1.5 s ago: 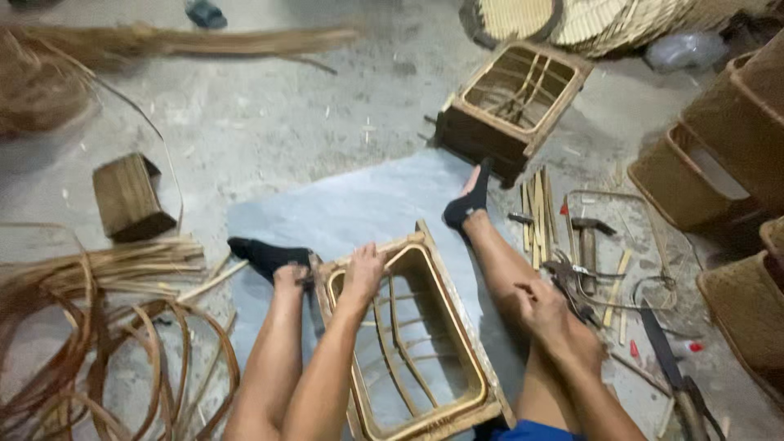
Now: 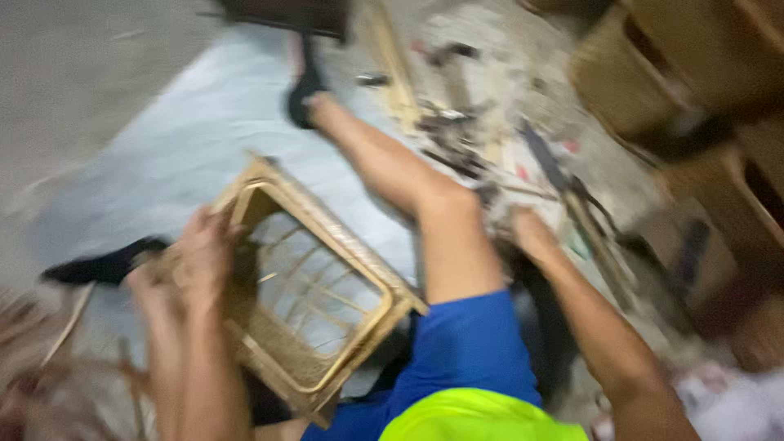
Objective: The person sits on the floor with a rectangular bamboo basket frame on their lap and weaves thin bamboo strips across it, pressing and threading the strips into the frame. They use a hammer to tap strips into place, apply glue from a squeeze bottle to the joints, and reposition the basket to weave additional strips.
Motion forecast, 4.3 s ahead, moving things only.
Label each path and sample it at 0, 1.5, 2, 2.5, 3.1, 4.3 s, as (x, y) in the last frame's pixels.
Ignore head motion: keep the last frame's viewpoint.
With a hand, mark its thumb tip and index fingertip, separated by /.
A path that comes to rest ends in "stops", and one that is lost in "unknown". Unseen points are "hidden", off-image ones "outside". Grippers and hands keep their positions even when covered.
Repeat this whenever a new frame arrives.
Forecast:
woven bamboo basket in wooden frame: (306, 288) (280, 292) (296, 283) (285, 283) (277, 285) (277, 285)
metal cutting pliers: hidden (436, 137) (432, 136) (408, 181) (254, 245) (248, 245)
bent bamboo rim strip: (337, 239) (336, 250) (340, 241) (327, 233) (313, 234) (318, 232)
left hand: (234, 229)/(219, 222) (231, 237)/(214, 237) (224, 234)/(217, 231) (226, 232)/(217, 231) (223, 238)/(212, 231) (216, 242)/(212, 240)
right hand: (505, 212)/(505, 222) (426, 159)/(433, 137) (415, 156)/(446, 119) (409, 220)/(395, 200) (253, 259)/(240, 223) (244, 257)/(252, 249)

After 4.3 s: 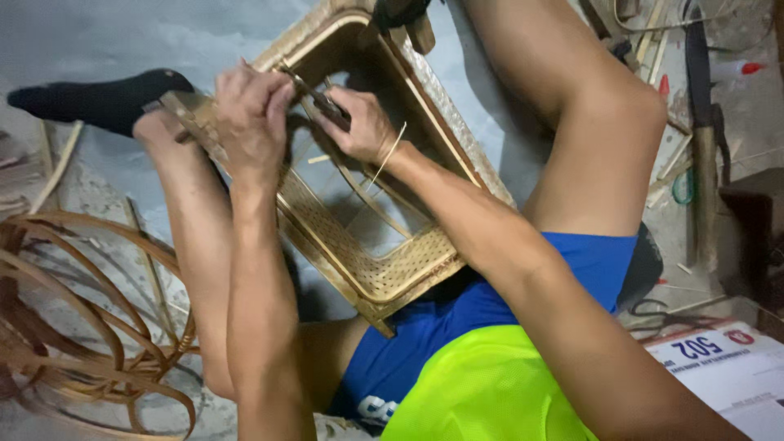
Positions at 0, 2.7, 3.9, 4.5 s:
woven bamboo basket in wooden frame: (361, 165) (328, 186) (354, 162) (350, 161)
metal cutting pliers: (318, 100) hidden (657, 166) (657, 166)
black scissors: (659, 317) hidden (313, 102) (298, 89)
bent bamboo rim strip: (429, 104) (386, 144) (411, 101) (411, 106)
left hand: (287, 86)/(283, 81) (232, 112)/(227, 106) (277, 93)/(268, 74) (276, 100)/(265, 83)
right hand: (314, 117)/(324, 107) (601, 300)/(611, 304) (337, 140)/(337, 101) (316, 131)/(321, 73)

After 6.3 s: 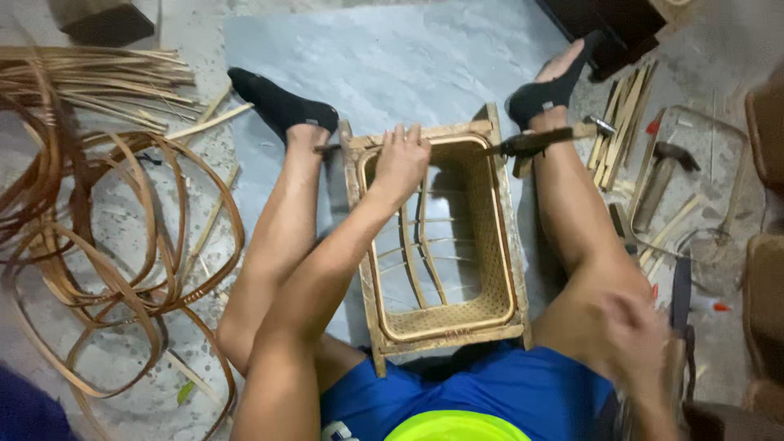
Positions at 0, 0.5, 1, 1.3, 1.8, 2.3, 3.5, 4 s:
woven bamboo basket in wooden frame: (435, 239) (441, 238) (441, 240) (425, 248) (420, 247) (424, 249) stops
wooden clamp: (539, 142) (539, 142) (539, 142) (539, 142) (539, 142) (539, 142) (539, 142) (569, 136)
bent bamboo rim strip: (502, 230) (503, 214) (504, 218) (498, 222) (492, 225) (488, 226) (489, 240) (493, 238)
left hand: (420, 153)/(421, 142) (431, 148)/(425, 148) (427, 154)/(426, 151) (419, 167)/(417, 155) (418, 176)/(414, 170) (417, 177)/(413, 170) (425, 176)/(419, 159) (426, 174)/(420, 158)
right hand: (604, 310)/(612, 300) (358, 145)/(352, 142) (375, 150)/(368, 145) (441, 148)/(425, 156) (429, 161)/(425, 170) (426, 162)/(427, 171) (621, 167)/(609, 131) (635, 139)/(583, 167)

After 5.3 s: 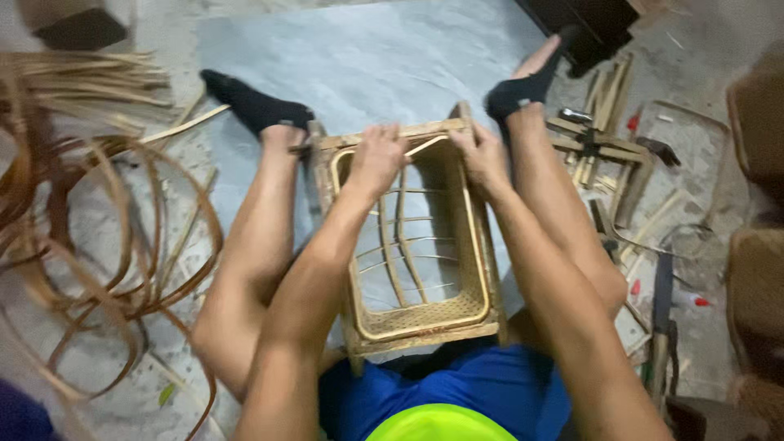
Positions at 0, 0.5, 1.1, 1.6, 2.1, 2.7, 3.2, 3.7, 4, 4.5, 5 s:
bent bamboo rim strip: (478, 227) (474, 220) (474, 220) (467, 219) (458, 224) (455, 222) (456, 234) (458, 228) (456, 238) (456, 237) (456, 243)
right hand: (455, 127)/(463, 115) (342, 256)/(344, 251) (345, 253)/(331, 239) (486, 214)/(467, 209) (466, 220)/(453, 210) (466, 219)/(451, 207) (337, 240)/(327, 248) (347, 241)/(349, 246) (410, 148)/(402, 122) (399, 163)/(395, 140) (391, 158)/(395, 142)

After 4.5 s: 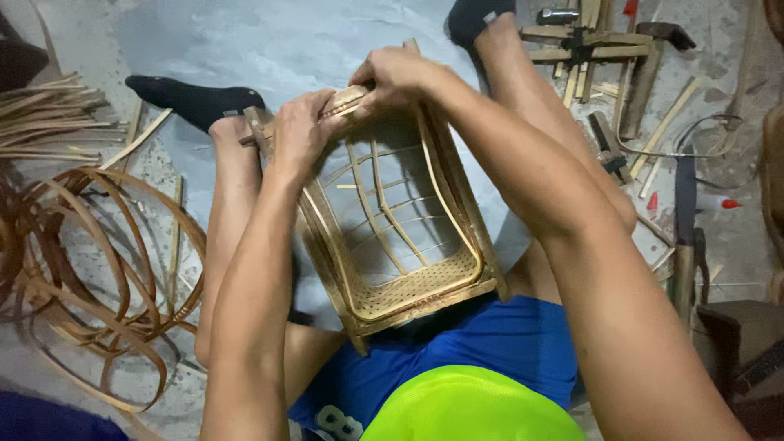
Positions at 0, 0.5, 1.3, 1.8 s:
woven bamboo basket in wooden frame: (382, 202) (384, 208) (384, 209) (363, 215)
bent bamboo rim strip: (437, 184) (440, 190) (437, 197) (391, 193)
left hand: (345, 117)/(336, 89) (347, 118)/(339, 89) (339, 121)/(331, 96) (310, 132)/(292, 126)
right hand: (355, 117)/(346, 90) (346, 112)/(348, 92) (356, 108)/(349, 95) (590, 143)/(588, 134)

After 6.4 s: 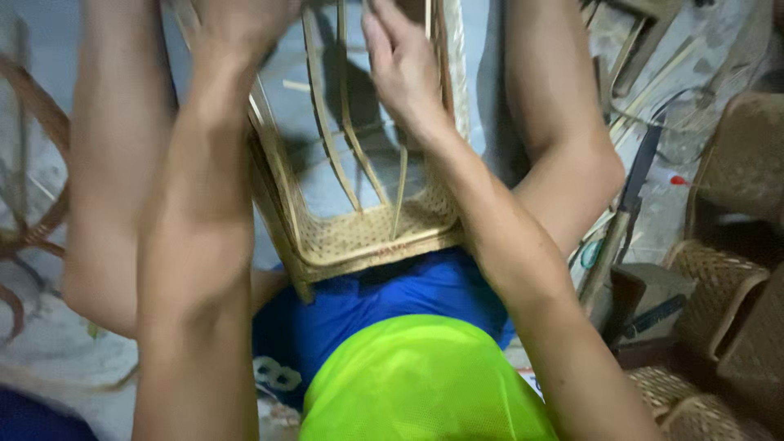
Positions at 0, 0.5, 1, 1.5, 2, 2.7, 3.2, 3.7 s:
woven bamboo basket in wooden frame: hidden hidden (336, 119) (332, 135) (337, 140) (350, 117) (350, 122) (337, 101)
bent bamboo rim strip: hidden hidden (424, 93) (398, 124) (408, 123) (448, 162) (433, 126) (426, 67)
short flat bamboo strip: (402, 141) (394, 126) (384, 133) (392, 141) stops
short flat bamboo strip: hidden hidden hidden hidden (632, 37) (374, 123) (352, 146) (356, 116)
right hand: (372, 24)/outside (353, 24)/outside (351, 40)/outside (585, 4)/(582, 23) (619, 60)/(618, 71) (438, 4)/(397, 12) (348, 35)/(350, 14) (324, 19)/outside

